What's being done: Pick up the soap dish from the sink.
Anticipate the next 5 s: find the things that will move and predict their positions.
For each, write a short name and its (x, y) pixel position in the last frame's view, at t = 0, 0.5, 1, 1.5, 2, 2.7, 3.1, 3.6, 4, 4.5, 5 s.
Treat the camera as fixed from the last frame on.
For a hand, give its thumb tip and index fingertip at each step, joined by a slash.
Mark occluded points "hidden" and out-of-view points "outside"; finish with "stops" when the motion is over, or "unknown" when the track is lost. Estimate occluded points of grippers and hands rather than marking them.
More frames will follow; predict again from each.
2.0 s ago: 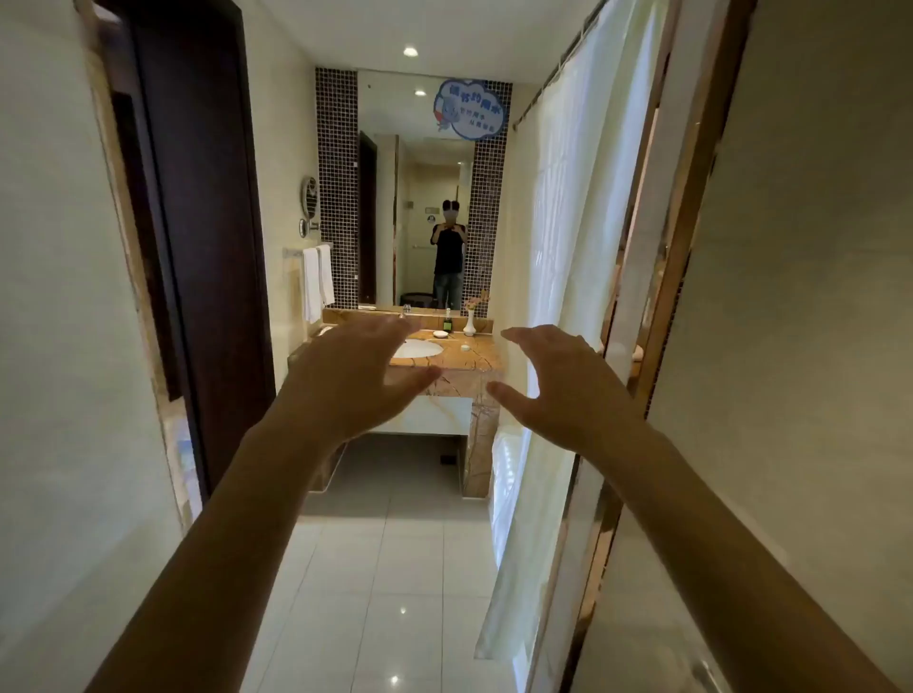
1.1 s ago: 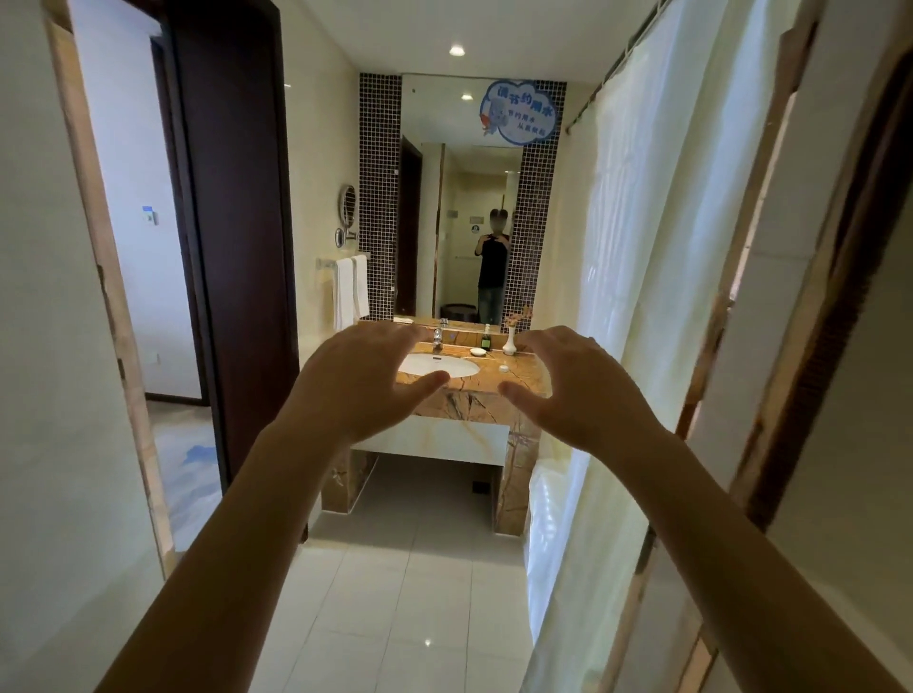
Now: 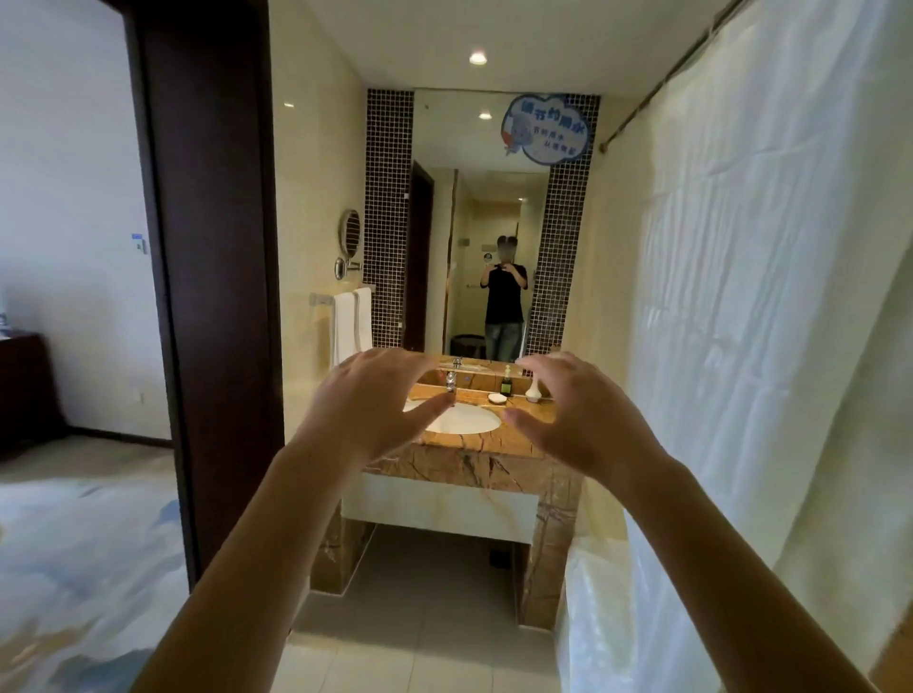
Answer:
left hand: (456, 396)/(441, 356) (453, 349)/(442, 324) (428, 326)/(425, 310) (444, 316)/(441, 303) (455, 307)/(450, 298) (447, 299)/(446, 291) (462, 300)/(462, 294) (480, 293)/(478, 288) (480, 294)/(478, 290) (485, 309)/(485, 308) (489, 359)/(488, 359)
right hand: (500, 406)/(514, 357) (481, 358)/(494, 322) (455, 338)/(472, 308) (466, 327)/(479, 301) (475, 320)/(485, 300) (464, 307)/(476, 294) (475, 306)/(485, 296) (488, 300)/(495, 291) (488, 300)/(495, 292) (493, 313)/(500, 306) (497, 368)/(502, 365)

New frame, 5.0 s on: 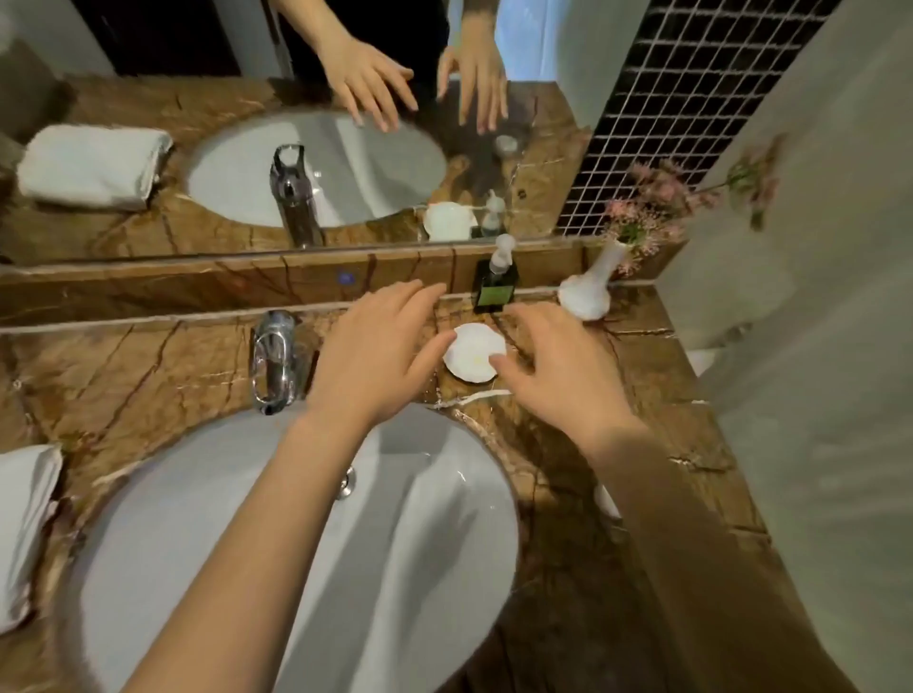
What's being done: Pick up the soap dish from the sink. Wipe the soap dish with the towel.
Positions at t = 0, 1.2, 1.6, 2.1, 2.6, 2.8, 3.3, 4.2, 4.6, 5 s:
white shell-shaped soap dish: (474, 351) (454, 376) (361, 447) (296, 509) (268, 514) (208, 510) (154, 483) (85, 493) (76, 488) (87, 432)
small white hand towel: (21, 529) (21, 529) (21, 529) (21, 529) (21, 529) (21, 529) outside outside outside outside
left hand: (452, 328)/(439, 288) (372, 434)/(366, 409) (260, 514)/(264, 480) (192, 575)/(206, 532) (182, 558)/(186, 522) (82, 552)/(77, 518) (26, 487)/(1, 468) (54, 524)/(55, 490) (46, 527)/(54, 515) outside
right hand: (494, 351)/(508, 304) (486, 387)/(476, 384) (402, 454)/(390, 447) (334, 505)/(338, 505) (306, 503)/(306, 509) (256, 500)/(249, 506) (191, 480)/(190, 481) (106, 489)/(96, 481) (111, 474)/(88, 474) (124, 430)/(111, 423)

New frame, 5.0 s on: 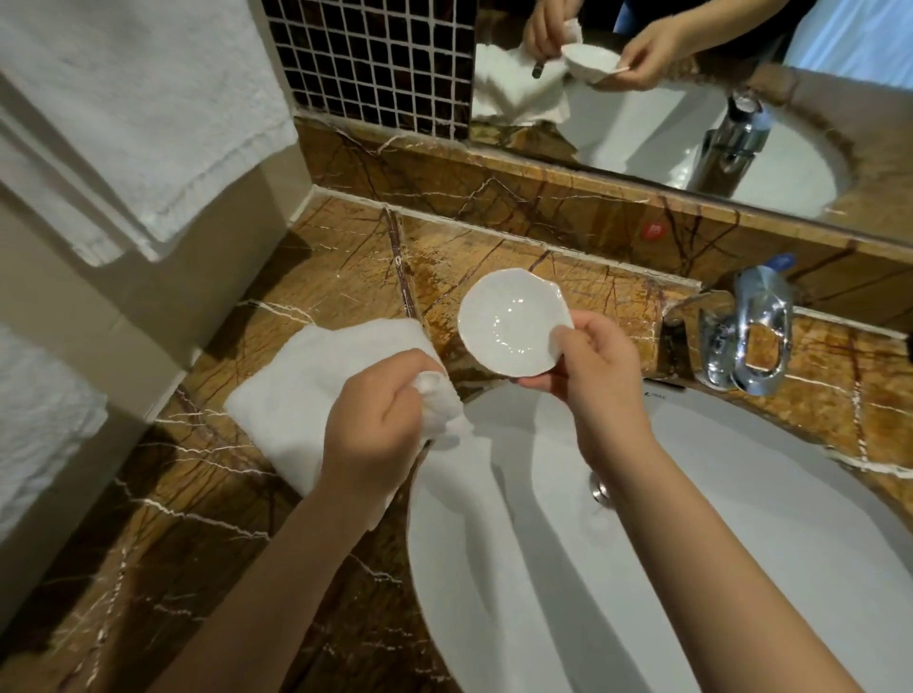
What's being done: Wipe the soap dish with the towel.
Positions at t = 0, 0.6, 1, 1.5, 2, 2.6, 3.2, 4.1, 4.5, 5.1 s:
white shell-shaped soap dish: (514, 323) (391, 324) (394, 343) (446, 390) (489, 357) (526, 382) (538, 366) (528, 391) (520, 368) (503, 422)
small white hand towel: (328, 397) (323, 407) (503, 419) (463, 451) (496, 465) (579, 494) (553, 489) (554, 444) (544, 444) (565, 466)
left hand: (416, 385)/(451, 390) (365, 340)/(376, 330) (361, 346)/(363, 327) (449, 384)/(485, 359) (478, 382)/(514, 345) (497, 389)/(527, 347) (505, 385)/(515, 368) (519, 378)/(528, 368) (503, 363)/(514, 348) (511, 409)/(538, 377)
right hand: (556, 337)/(542, 323) (378, 405)/(377, 401) (552, 385)/(560, 361) (486, 405)/(455, 349) (545, 430)/(512, 427) (565, 433)/(555, 401) (577, 395)/(574, 395) (586, 412)/(574, 349) (575, 434)/(572, 373) (557, 419)/(537, 372)

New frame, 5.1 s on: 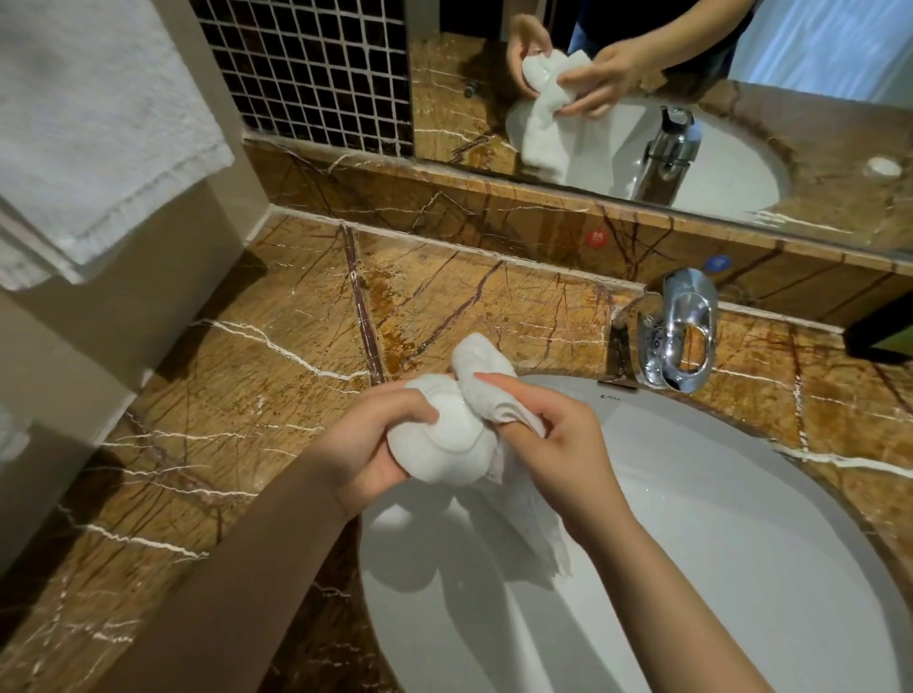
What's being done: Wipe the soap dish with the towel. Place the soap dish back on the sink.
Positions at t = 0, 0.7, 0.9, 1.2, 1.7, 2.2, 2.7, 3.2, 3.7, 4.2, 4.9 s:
white shell-shaped soap dish: (442, 430) (432, 377) (418, 371) (472, 384) (473, 402) (315, 416) (254, 452) (286, 399) (792, 403) (869, 397) (822, 383)
small white hand towel: (514, 472) (487, 416) (472, 429) (514, 468) (501, 491) (476, 377) (319, 321) (298, 381) stops
left hand: (446, 416)/(478, 384) (395, 352)/(439, 341) (389, 349)/(421, 336) (485, 412)/(510, 372) (440, 390)/(430, 359) (288, 441)/(283, 419) (205, 476)/(229, 438) (229, 431)/(228, 403) (730, 396)/(752, 370) (779, 475)/(804, 470) (842, 438)/(868, 429)
right hand: (498, 424)/(474, 379) (478, 443)/(464, 395) (463, 455)/(441, 471) (534, 406)/(508, 390) (505, 415)/(497, 401) (480, 267)/(456, 260) (345, 302)/(345, 304) (386, 318)/(376, 324) (862, 457)/(853, 478) (896, 439)/(893, 438) (853, 418)/(848, 407)

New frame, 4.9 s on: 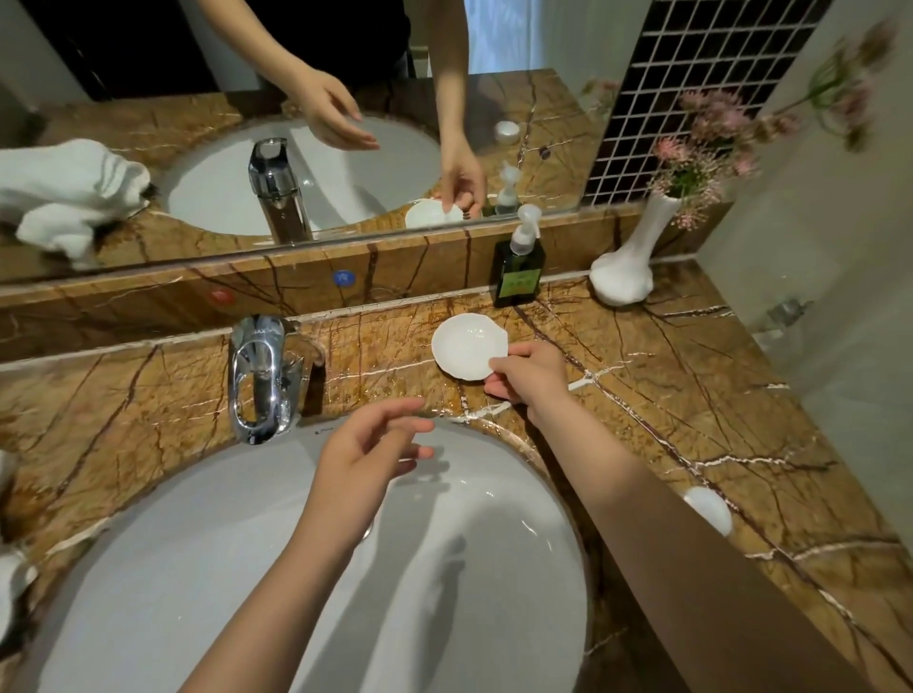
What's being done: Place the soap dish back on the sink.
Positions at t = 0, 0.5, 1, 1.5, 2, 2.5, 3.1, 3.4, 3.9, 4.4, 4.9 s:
small round white soap: (709, 510) (710, 514) (710, 517) (685, 462) (567, 389) (481, 345) (474, 350) hidden hidden hidden hidden
small round white soap: hidden hidden hidden (714, 522) (669, 488) (631, 445) (542, 364) (469, 341) (464, 344) (473, 346) (473, 346)
left hand: (408, 422)/(426, 404) (556, 444)/(576, 412) (729, 544)/(733, 484) (705, 488)/(707, 442) (586, 402)/(582, 363) (484, 352)/(479, 325) (466, 350)/(454, 324) (427, 367)/(429, 341) (417, 372)/(421, 344) (454, 244)/(425, 182) (363, 284)/(333, 220)
right hand: (495, 367)/(498, 355) (630, 433)/(652, 385) (770, 550)/(796, 496) (695, 535)/(716, 481) (655, 496)/(656, 459) (613, 451)/(622, 411) (531, 373)/(531, 345) (463, 350)/(465, 310) (463, 357)/(464, 318) (516, 250)/(539, 161) (443, 287)/(467, 185)

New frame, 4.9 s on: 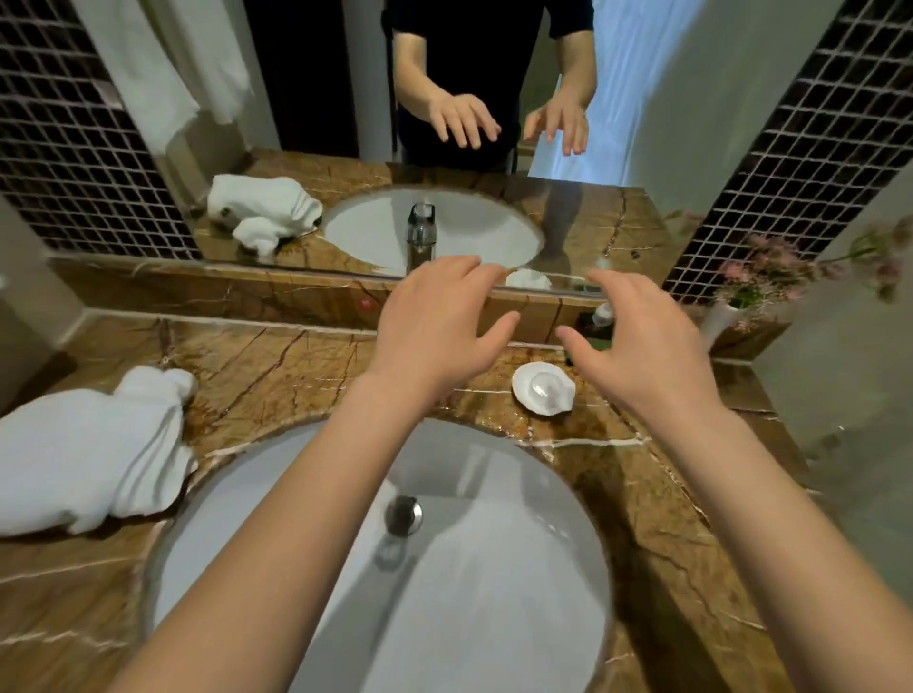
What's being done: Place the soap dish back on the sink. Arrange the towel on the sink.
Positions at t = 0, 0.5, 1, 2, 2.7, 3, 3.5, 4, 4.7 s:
small white hand towel: (97, 454) (97, 454) (97, 454) (134, 448) (146, 428) (154, 443) (182, 416) (186, 412) (174, 412)
left hand: (513, 310)/(497, 269) (55, 381)/(48, 337) outside (58, 412)/(20, 425) (1, 478)/(25, 468) outside/(29, 496) (89, 387)/(88, 393) (96, 408)/(97, 420) (83, 376)/(83, 383)
right hand: (559, 325)/(586, 265) (159, 364)/(182, 294) (27, 444)/(44, 387) (129, 389)/(106, 397) (103, 479)/(89, 476) (100, 495)/(94, 488) (175, 375)/(189, 363) (188, 377)/(239, 375) (193, 359)/(203, 356)

